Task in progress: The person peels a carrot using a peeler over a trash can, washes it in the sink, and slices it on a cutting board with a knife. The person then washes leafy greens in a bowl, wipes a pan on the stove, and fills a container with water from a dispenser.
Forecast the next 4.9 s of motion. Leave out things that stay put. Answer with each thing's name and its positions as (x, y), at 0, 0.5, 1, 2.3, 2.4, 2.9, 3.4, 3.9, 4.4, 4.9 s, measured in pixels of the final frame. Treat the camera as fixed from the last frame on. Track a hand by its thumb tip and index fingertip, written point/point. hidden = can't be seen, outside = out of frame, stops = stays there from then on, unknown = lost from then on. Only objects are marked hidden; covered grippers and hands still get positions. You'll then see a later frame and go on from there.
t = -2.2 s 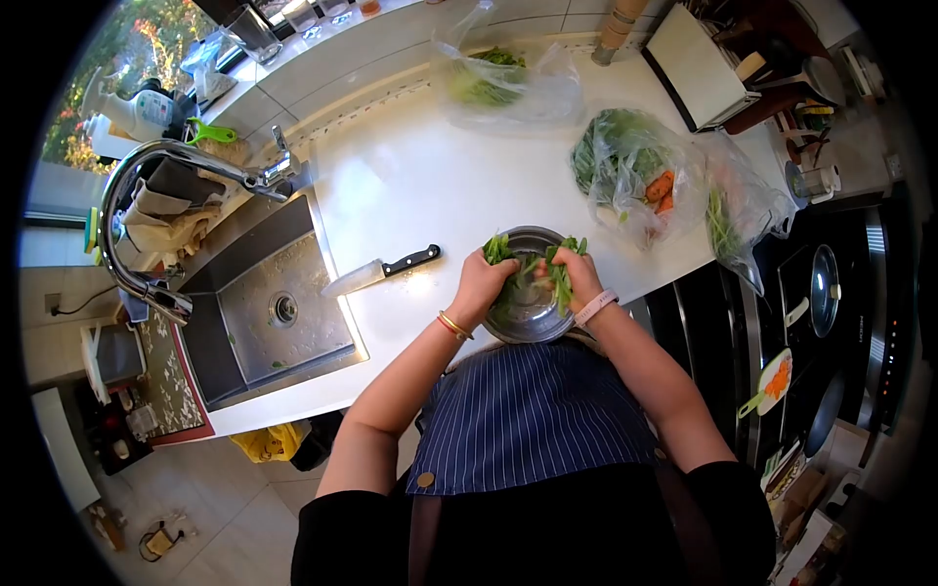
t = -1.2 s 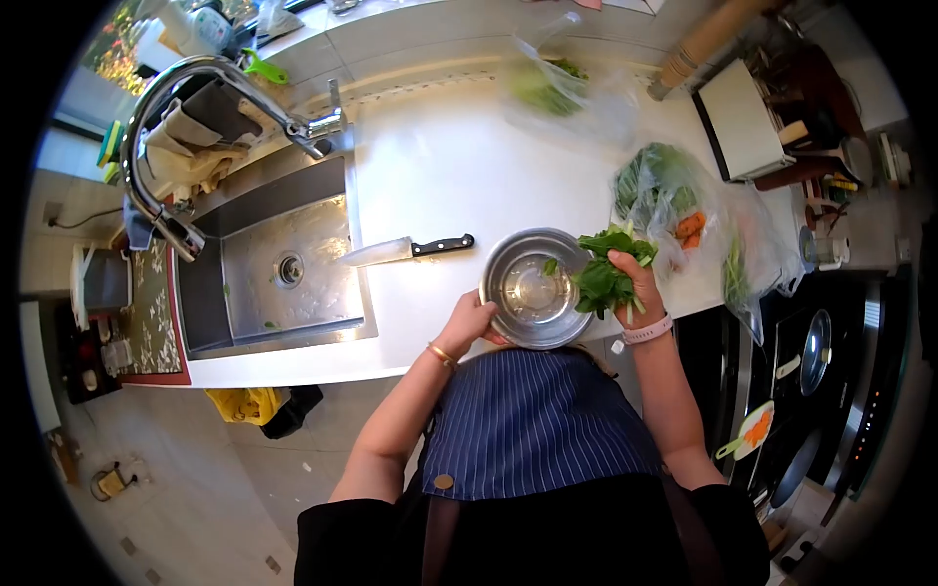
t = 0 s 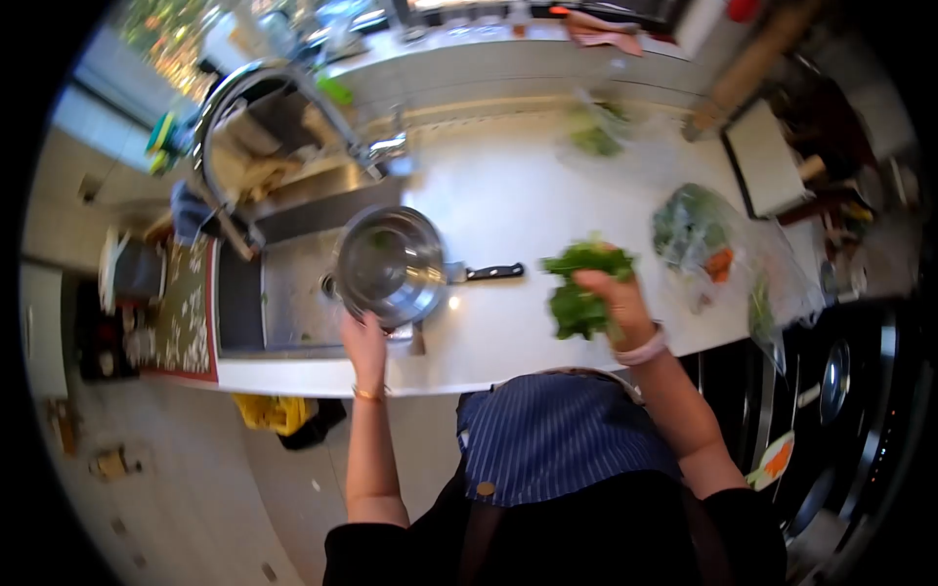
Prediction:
stainless steel bowl: (390, 267) (640, 377) (736, 464) (791, 412) stops
bunch of leafy greens: (586, 289) (670, 400) (732, 468) (788, 412) stops
left hand: (369, 314)/(361, 300) (590, 374)/(597, 370) (714, 457)/(712, 453) (713, 486)/(708, 485) (716, 477)/(711, 479) (647, 479)/(640, 474) (674, 438)/(666, 439) (662, 449)/(655, 447) (649, 462)/(642, 460) (715, 480)/(700, 472)
right hand: (580, 274)/(578, 254) (655, 389)/(676, 368) (698, 537)/(706, 525) (688, 555)/(681, 555) (726, 560)/(721, 559) (802, 494)/(813, 486) (806, 499)/(811, 498) (802, 507)/(804, 508) (805, 499)/(808, 498) (810, 485)/(805, 490)

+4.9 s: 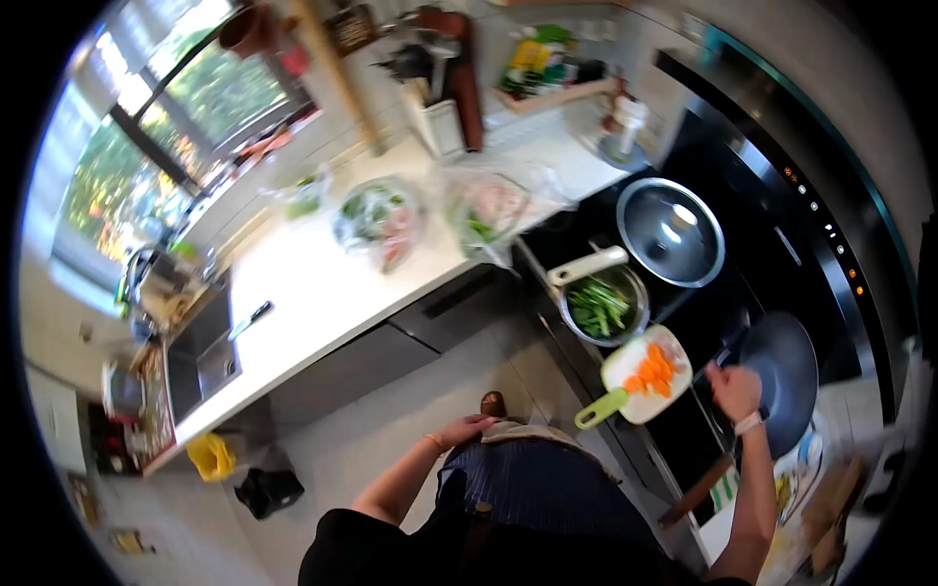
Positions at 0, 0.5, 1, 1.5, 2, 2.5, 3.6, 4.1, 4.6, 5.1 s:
clear ribbed pitcher: hidden hidden (135, 440) (135, 440) (135, 440) (135, 440) (145, 411) stops
glass tumbler bottle: hidden hidden hidden hidden (132, 443) (132, 443) (127, 434) (129, 427) (122, 418) (122, 416)
round metal bottle lid: hidden hidden hidden hidden (125, 441) (125, 441) (124, 433) (117, 427) (106, 420) (109, 425)
left hand: (494, 421)/(493, 421) (446, 510)/(443, 496) (387, 573)/(392, 569) (290, 573)/(295, 571) (199, 536)/(203, 535) (134, 448)/(128, 443) (129, 439)/(122, 428) (119, 429)/(117, 424) (108, 423)/(107, 420) (111, 428)/(109, 426)
right hand: (711, 374)/(716, 385) (537, 451)/(571, 463) (381, 499)/(388, 516) (312, 447)/(322, 450) (184, 483)/(189, 483) (133, 460)/(136, 454) (138, 420)/(141, 422) (129, 434)/(125, 420) (124, 425)/(119, 411) (124, 421)/(119, 406)

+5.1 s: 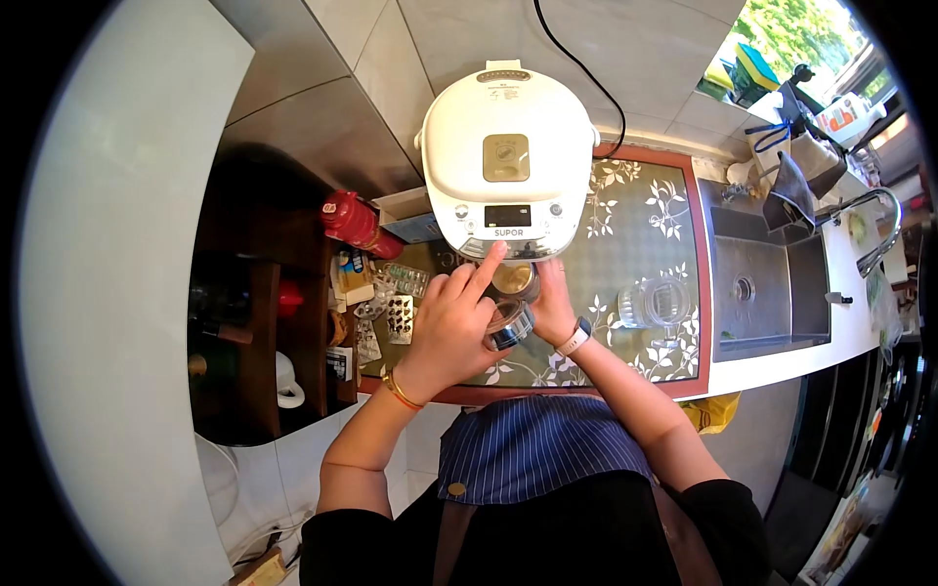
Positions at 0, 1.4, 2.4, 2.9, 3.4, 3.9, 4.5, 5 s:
glass tumbler bottle: (514, 280) (517, 277) (516, 277) (513, 273) (542, 321) (682, 529) (756, 561) (816, 538)
round metal bottle lid: (509, 325) (512, 328) (507, 331) (479, 345) (471, 332) hidden hidden hidden
left hand: (501, 337)/(486, 322) (501, 342)/(481, 335) (499, 347)/(477, 337) (476, 356)/(475, 324) (476, 370)/(461, 317) (646, 517)/(666, 501) (695, 468)/(693, 461) (821, 464)/(818, 464)
right hand: (508, 297)/(527, 244) (504, 294)/(525, 242) (501, 298)/(527, 243) (499, 295)/(525, 241) (527, 345)/(560, 301) (667, 537)/(698, 520) (754, 561)/(762, 560) (818, 534)/(817, 540)

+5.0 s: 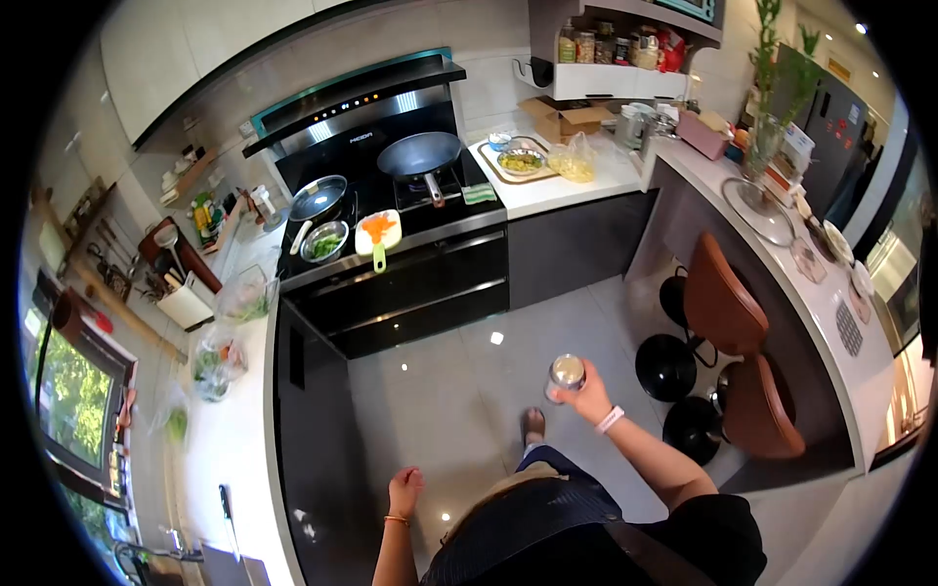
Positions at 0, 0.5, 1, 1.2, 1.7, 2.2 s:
glass tumbler bottle: (566, 377) (536, 182) stops
left hand: (416, 474)/(420, 476) (438, 449)/(439, 457) (410, 344)/(410, 354) (393, 237)/(397, 240) (435, 156)/(429, 149) (427, 150)/(419, 144)
right hand: (553, 393)/(572, 359) (526, 189)/(540, 177) (535, 206)/(550, 199) (533, 259)/(544, 259) (528, 368)/(529, 383) (531, 347)/(535, 358)

